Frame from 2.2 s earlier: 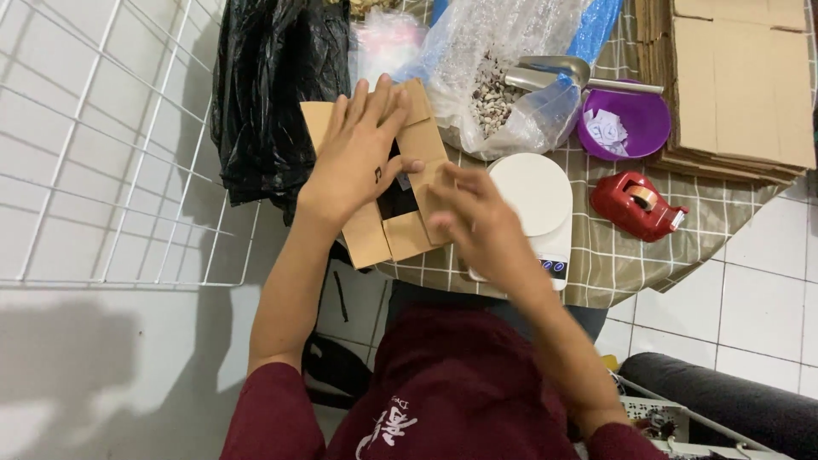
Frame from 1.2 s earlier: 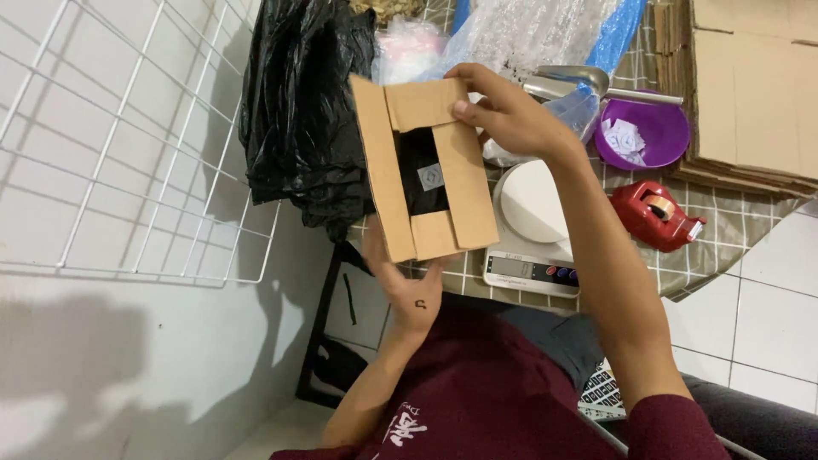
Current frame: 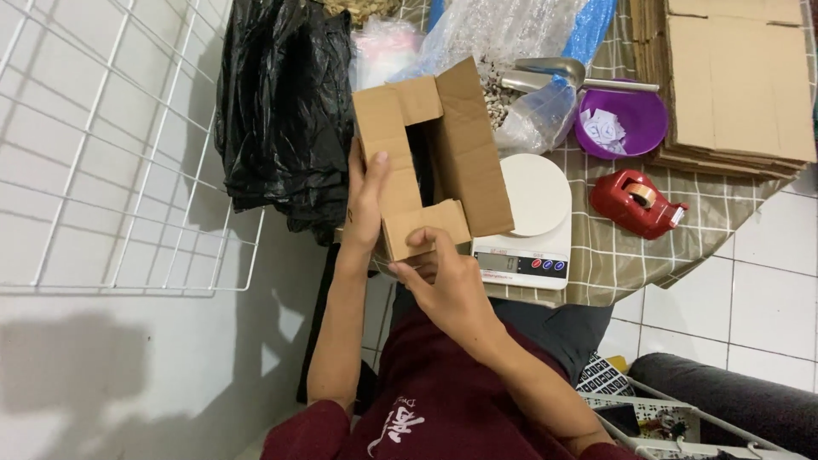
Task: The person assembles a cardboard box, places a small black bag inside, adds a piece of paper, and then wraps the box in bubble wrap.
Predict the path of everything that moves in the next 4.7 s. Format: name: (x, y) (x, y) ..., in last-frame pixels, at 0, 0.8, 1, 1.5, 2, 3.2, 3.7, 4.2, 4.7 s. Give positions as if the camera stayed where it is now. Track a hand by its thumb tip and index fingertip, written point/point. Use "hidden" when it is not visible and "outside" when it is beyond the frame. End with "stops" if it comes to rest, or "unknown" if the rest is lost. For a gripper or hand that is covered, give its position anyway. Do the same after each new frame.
small brown cardboard box: (427, 164) (418, 161) (411, 172) (403, 161) (400, 164) (407, 163) (399, 157) (423, 145) outside
left hand: (396, 144)/(364, 121) (393, 121)/(400, 70) (388, 103)/(400, 72) (380, 80)/(395, 62) (382, 78)/(401, 64) (401, 108)/(395, 80) (391, 116)/(347, 71) (434, 157)/(366, 88) outside
right hand: (395, 264)/(411, 241) (448, 144)/(466, 98) (434, 159)/(422, 91) (394, 173)/(407, 122) (387, 178)/(407, 133) (429, 178)/(426, 173) (428, 182)/(442, 160) (460, 255)/(510, 168) outside

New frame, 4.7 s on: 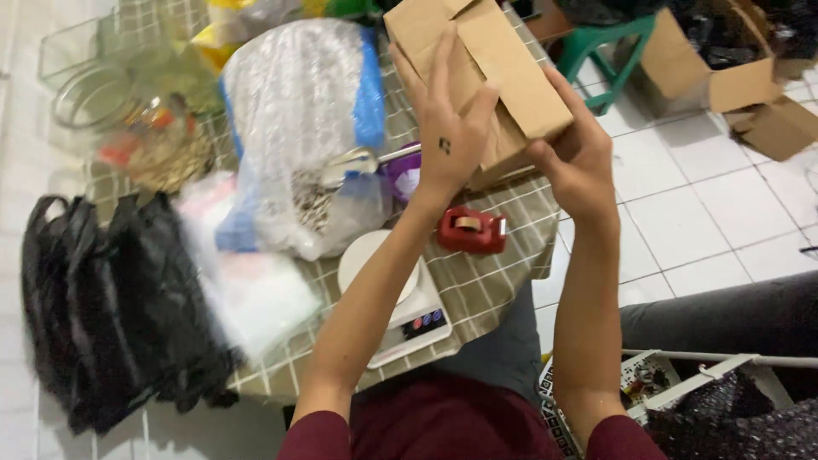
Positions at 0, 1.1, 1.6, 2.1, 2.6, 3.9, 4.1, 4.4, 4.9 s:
long black bubble wrap sheet: (741, 428) (741, 428) (741, 428) (741, 428) (741, 428) outside (677, 391) (635, 318) (571, 322)
right hand: (530, 149)/(542, 75) (559, 207)/(566, 198) (575, 228)/(583, 220) (651, 300)/(659, 301) outside outside outside (596, 325)/(649, 311) (589, 333)/(582, 331)

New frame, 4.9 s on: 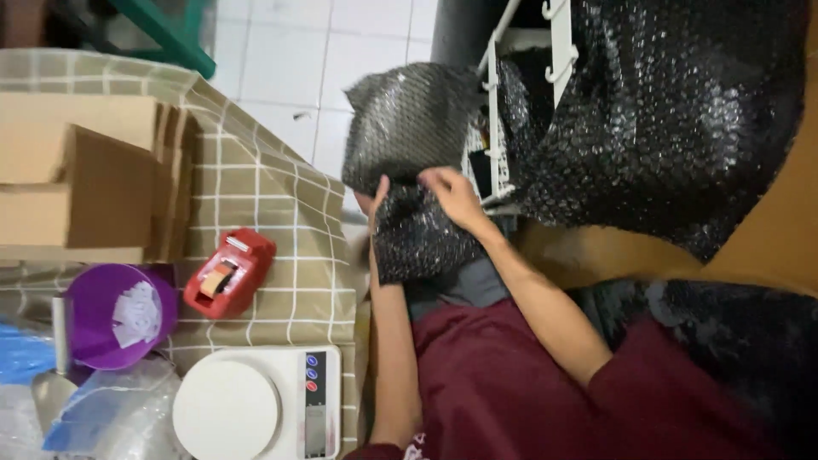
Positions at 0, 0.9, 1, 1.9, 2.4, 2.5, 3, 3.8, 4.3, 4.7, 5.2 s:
long black bubble wrap sheet: (412, 172) (414, 200) (418, 202) (413, 208) (400, 224) (400, 224) (410, 223) (430, 223) (443, 216) (456, 209) (442, 217)
short black bubble wrap piece: hidden (552, 110) (552, 110) (552, 110) (552, 110) (552, 110) (552, 110) (546, 89) (538, 56) (457, 34) (344, 102)
left hand: (395, 154)/(408, 177) (394, 129)/(391, 150) (395, 134)/(393, 154) (382, 164)/(372, 149) (375, 169)/(348, 157) (376, 171)/(351, 163) (377, 169)/(370, 177) (386, 173)/(378, 210) (403, 160)/(411, 139) (435, 111)/(427, 83) (369, 133)/(350, 125)
right hand: (424, 174)/(420, 175) (486, 177)/(492, 178) (483, 179)/(485, 178) (452, 151)/(474, 151) (412, 160)/(422, 165) (410, 163)/(424, 171) (431, 126)/(438, 115) (532, 103)/(538, 90) (559, 66)/(574, 65) (486, 64)/(485, 48) (403, 99)/(394, 82)

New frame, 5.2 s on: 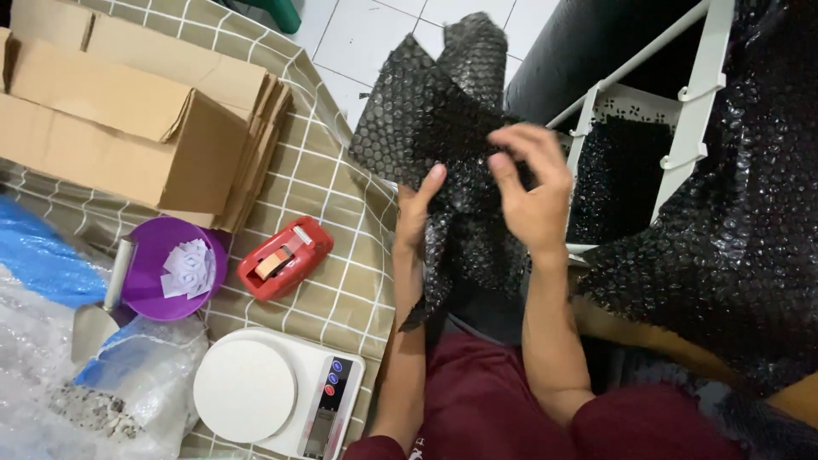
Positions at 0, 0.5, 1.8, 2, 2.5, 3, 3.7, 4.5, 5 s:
long black bubble wrap sheet: (473, 243) (450, 302) outside outside outside hidden hidden outside outside
short black bubble wrap piece: (428, 128) (463, 149) outside stops
left hand: (442, 164)/(422, 145) (471, 199)/(457, 176) outside outside (183, 353)/(256, 248) outside/(53, 434) outside outside outside
right hand: (493, 151)/(490, 132) (492, 185)/(515, 171) outside outside/(222, 345) (99, 309)/(156, 252) outside outside outside outside

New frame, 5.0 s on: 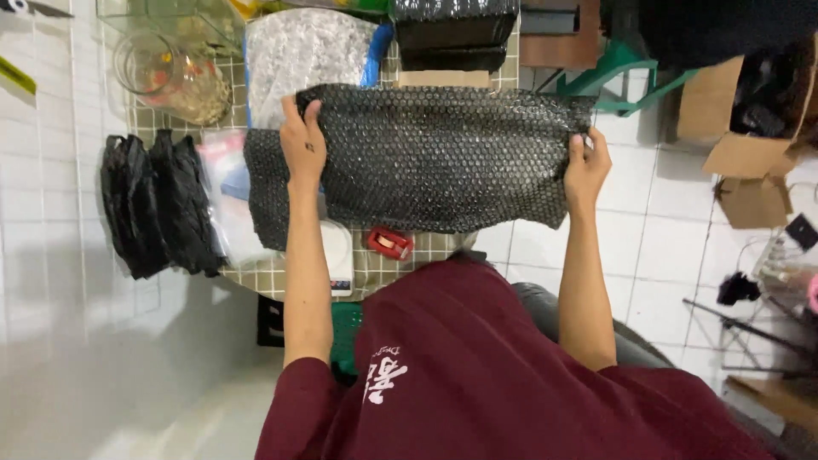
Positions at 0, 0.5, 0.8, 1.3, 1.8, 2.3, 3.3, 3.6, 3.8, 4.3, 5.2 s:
small brown cardboard box: hidden hidden hidden (406, 220) (307, 246) (304, 175) (444, 139) (447, 135) (448, 143) stops
long black bubble wrap sheet: (441, 158) (453, 154) (453, 149) (446, 143) (430, 161) (446, 152) (405, 144) stops
left hand: (309, 104)/(292, 90) (419, 215)/(417, 220) (453, 234)/(395, 225) (428, 222)/(396, 217) (350, 278)/(291, 289) (362, 219)/(293, 229) (412, 160)/(415, 148) (395, 152)/(407, 138) (400, 156)/(408, 141) (385, 152)/(358, 139) (396, 134)/(385, 118)
right hand: (580, 135)/(584, 123) (562, 128)/(558, 129) (557, 117)/(555, 117) (545, 111)/(544, 112) (548, 128)/(545, 123) (563, 126)/(566, 121) (450, 145)/(464, 152) (453, 142)/(469, 146) (458, 150)/(469, 156) (449, 150)/(463, 153) (448, 150)/(466, 152)

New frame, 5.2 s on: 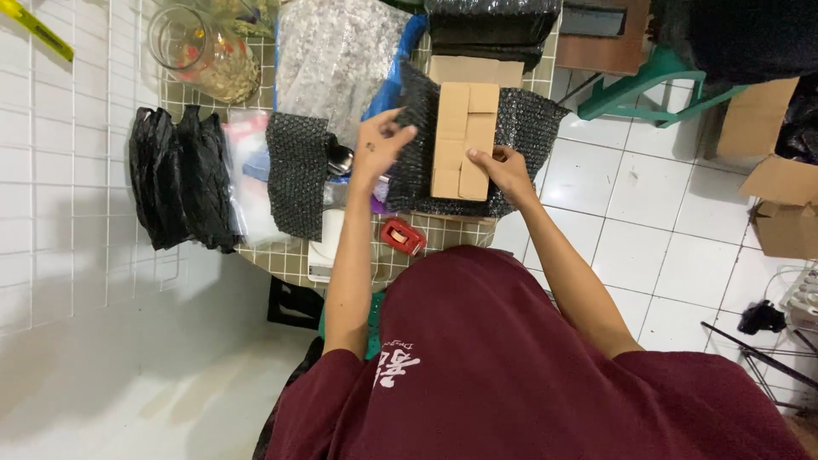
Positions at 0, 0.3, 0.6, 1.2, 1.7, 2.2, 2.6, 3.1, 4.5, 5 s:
long black bubble wrap sheet: (428, 143) (457, 111) (462, 122) (459, 128) (470, 129) (493, 138) (494, 138) (482, 135) (467, 127) (459, 133)
left hand: (415, 128)/(406, 111) (467, 139)/(460, 113) (476, 177)/(448, 145) (459, 193)/(459, 172) (476, 177)/(462, 159) (495, 181)/(465, 152) (494, 180)/(464, 152) (526, 232)/(466, 156) (489, 221)/(475, 198) (487, 188)/(465, 155)
right hand: (468, 149)/(486, 152) (471, 151)/(488, 151) (469, 150)/(486, 149) (469, 148)/(488, 149) (471, 147)/(490, 150) (546, 138)/(547, 156) (545, 145)/(543, 150) (501, 143)/(514, 125) (429, 145)/(435, 103) (500, 115)/(511, 82)

